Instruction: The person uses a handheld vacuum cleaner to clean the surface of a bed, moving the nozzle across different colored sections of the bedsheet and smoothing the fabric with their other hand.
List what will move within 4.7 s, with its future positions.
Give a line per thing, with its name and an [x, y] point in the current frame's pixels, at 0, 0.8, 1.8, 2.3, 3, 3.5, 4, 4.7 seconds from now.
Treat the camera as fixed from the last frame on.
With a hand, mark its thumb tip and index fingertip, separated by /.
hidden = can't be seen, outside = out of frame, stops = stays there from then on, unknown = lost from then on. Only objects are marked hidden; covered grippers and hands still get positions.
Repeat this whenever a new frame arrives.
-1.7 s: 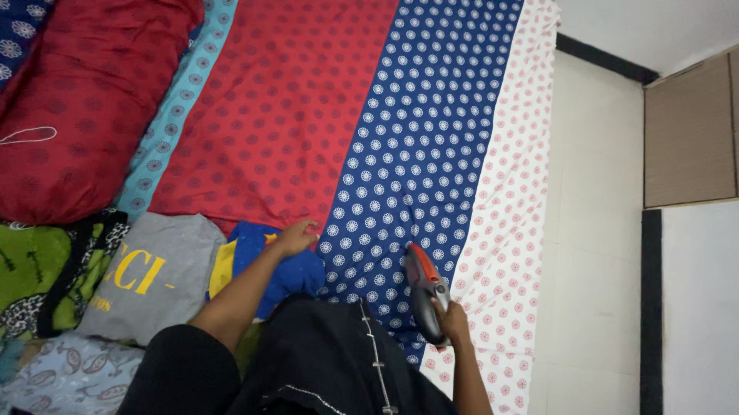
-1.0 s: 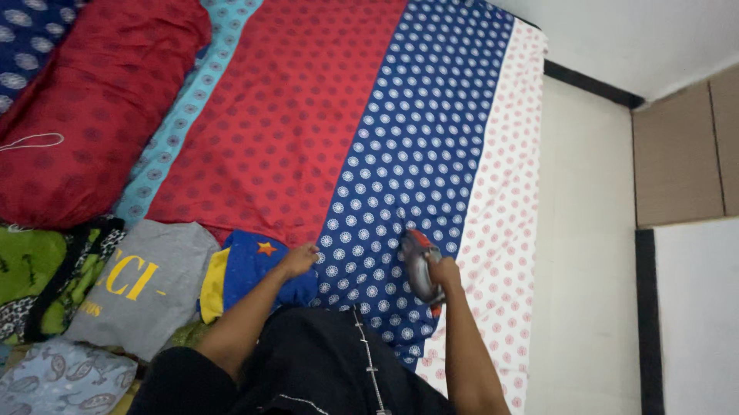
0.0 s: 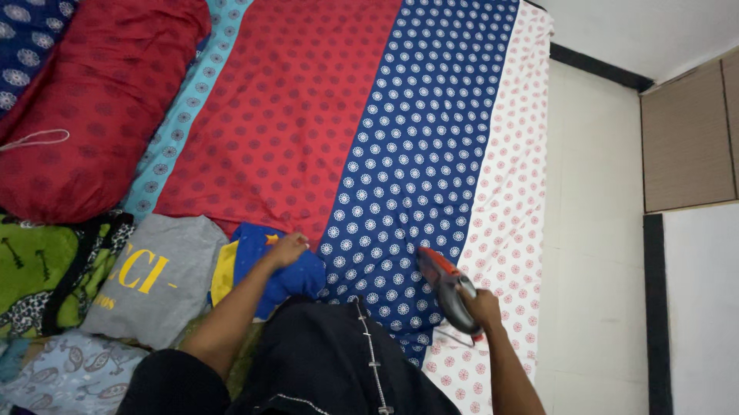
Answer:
orange and grey handheld vacuum cleaner: [449, 288] [412, 290] [385, 281] [432, 264] [403, 266] [414, 252] [406, 264] [406, 261]
left hand: [313, 242]/[312, 237] [310, 245]/[309, 239] [318, 243]/[318, 235] [320, 241]/[319, 233] [316, 241]/[316, 233] [319, 223]/[320, 215] [316, 228]/[315, 221] [325, 232]/[326, 227]
right hand: [455, 285]/[471, 301] [421, 289]/[436, 302] [395, 280]/[408, 294] [435, 256]/[448, 275] [411, 265]/[423, 281] [415, 249]/[432, 263] [414, 254]/[434, 269] [410, 261]/[426, 274]

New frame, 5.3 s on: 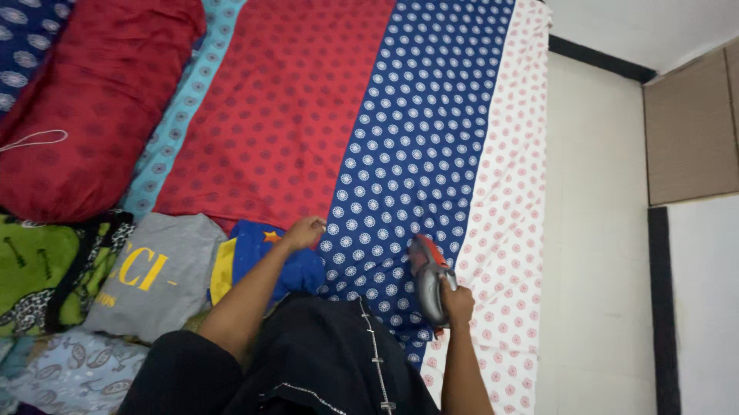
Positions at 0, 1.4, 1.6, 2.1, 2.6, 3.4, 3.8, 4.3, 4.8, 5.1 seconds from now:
orange and grey handheld vacuum cleaner: [431, 278] [449, 275] [438, 262] [386, 261] [427, 279] [398, 243] [374, 265] [385, 281] [405, 264] [395, 260]
left hand: [327, 226]/[330, 221] [319, 237]/[319, 233] [317, 238]/[318, 234] [319, 238]/[319, 235] [318, 236]/[320, 232] [311, 241]/[311, 236] [314, 243]/[314, 240] [311, 242]/[312, 240] [309, 247]/[310, 244] [311, 252]/[311, 251]
right hand: [441, 273]/[456, 292] [449, 269]/[465, 290] [439, 253]/[453, 276] [386, 267]/[401, 277] [433, 278]/[448, 295] [396, 243]/[413, 252] [376, 275]/[388, 278] [395, 279]/[408, 293] [412, 255]/[430, 269] [401, 260]/[417, 271]

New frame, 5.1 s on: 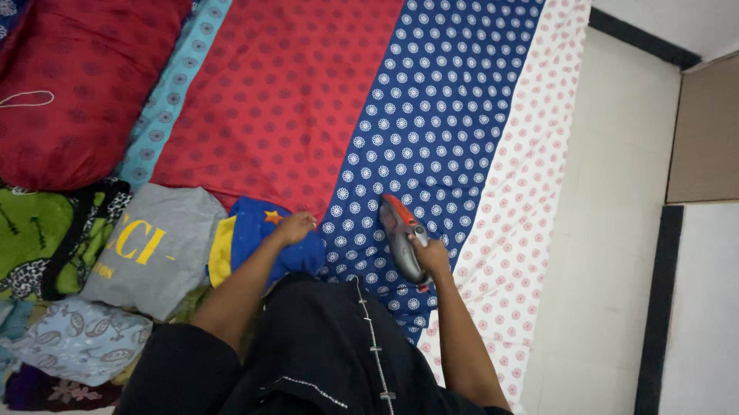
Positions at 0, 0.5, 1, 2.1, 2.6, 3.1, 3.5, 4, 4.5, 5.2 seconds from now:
orange and grey handheld vacuum cleaner: [404, 236] [403, 238] [394, 250] [455, 251] [438, 277] [437, 259] [428, 249] [412, 278] [414, 261] [390, 272]
left hand: [319, 222]/[320, 221] [324, 227]/[323, 222] [327, 234]/[326, 228] [311, 240]/[311, 234] [316, 242]/[316, 236] [316, 239]/[316, 234] [311, 239]/[311, 233] [319, 243]/[319, 238] [316, 244]/[316, 239] [317, 250]/[318, 245]
right hand: [410, 236]/[426, 249] [404, 238]/[418, 254] [396, 254]/[412, 265] [456, 248]/[467, 268] [437, 282]/[449, 301] [433, 270]/[433, 284] [426, 247]/[427, 262] [411, 279]/[415, 300] [416, 266]/[424, 284] [387, 277]/[394, 289]

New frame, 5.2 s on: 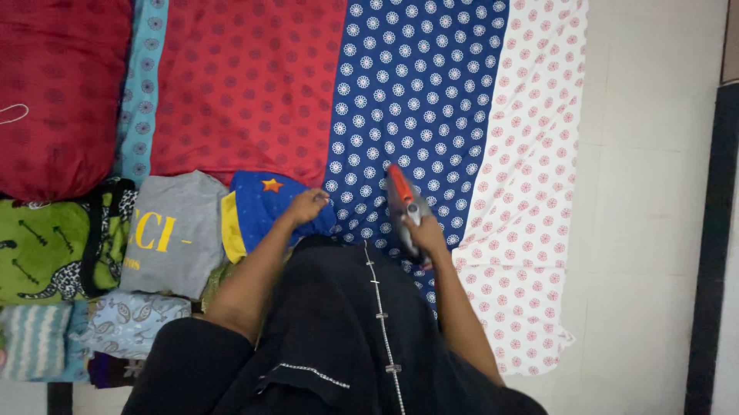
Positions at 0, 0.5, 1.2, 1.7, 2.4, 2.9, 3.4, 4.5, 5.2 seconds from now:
orange and grey handheld vacuum cleaner: [406, 210] [414, 215] [417, 208] [415, 215] [407, 202] [410, 208] [414, 186] [410, 185] [405, 220]
left hand: [329, 199]/[330, 194] [340, 189]/[340, 185] [340, 196]/[342, 192] [340, 192]/[343, 189] [336, 197]/[337, 193] [335, 196]/[337, 193] [329, 195]/[330, 192] [330, 192]/[331, 188] [334, 190]/[334, 185]
right hand: [403, 215]/[413, 226] [427, 218]/[426, 235] [420, 206]/[422, 223] [429, 215]/[428, 233] [409, 203]/[412, 219] [420, 209]/[423, 229] [412, 186]/[416, 201] [410, 187]/[418, 205] [402, 227]/[410, 224]

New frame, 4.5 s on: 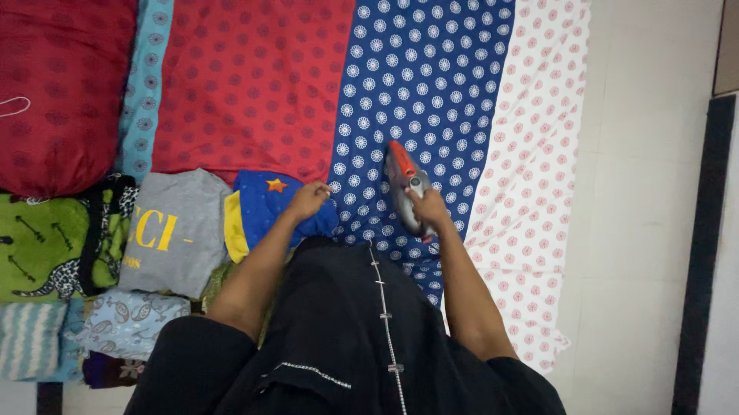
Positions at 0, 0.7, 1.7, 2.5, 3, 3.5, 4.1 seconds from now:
orange and grey handheld vacuum cleaner: [409, 187] [403, 222] [396, 195] [393, 182] [391, 188] [397, 208] [411, 170]
left hand: [329, 193]/[330, 189] [332, 191]/[333, 186] [330, 183]/[332, 179] [335, 186]/[336, 182] [331, 184]/[332, 181] [327, 165]/[328, 160] [352, 168]/[354, 167]
right hand: [409, 189]/[417, 207] [400, 228]/[409, 226] [396, 198]/[403, 215] [391, 179]/[399, 192] [386, 189]/[394, 203] [404, 201]/[413, 215] [407, 171]/[413, 182]

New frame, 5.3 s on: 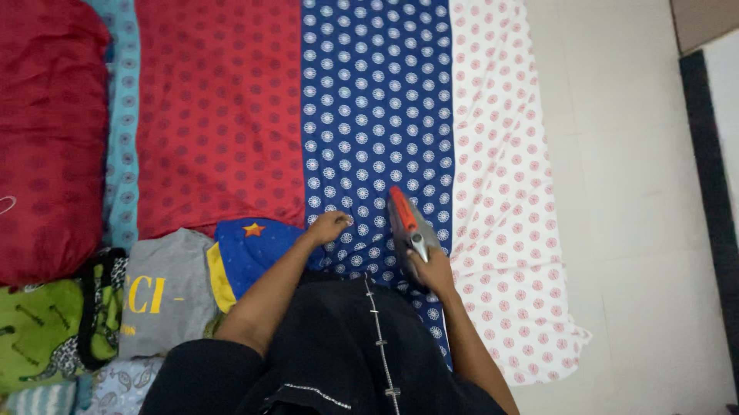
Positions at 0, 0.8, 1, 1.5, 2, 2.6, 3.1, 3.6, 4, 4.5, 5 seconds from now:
orange and grey handheld vacuum cleaner: [412, 233] [418, 252] [428, 265] [474, 236] [487, 275] [475, 276] [433, 229] [393, 191] [376, 191] [372, 206] [375, 212]
left hand: [348, 223]/[350, 220] [339, 235]/[340, 233] [343, 235]/[342, 233] [358, 237]/[359, 235] [367, 242]/[367, 238] [364, 247]/[364, 244] [383, 232]/[382, 230] [407, 213]/[400, 228] [393, 208]/[387, 228] [336, 220]/[336, 227] [315, 242]/[307, 231]
right hand: [410, 252]/[422, 256] [417, 269]/[429, 271] [439, 276]/[446, 284] [474, 246]/[486, 255] [486, 288]/[498, 300] [466, 290]/[464, 296] [451, 244]/[440, 260] [421, 214]/[404, 236] [405, 214]/[395, 231] [383, 238]/[386, 240] [387, 239]/[391, 243]

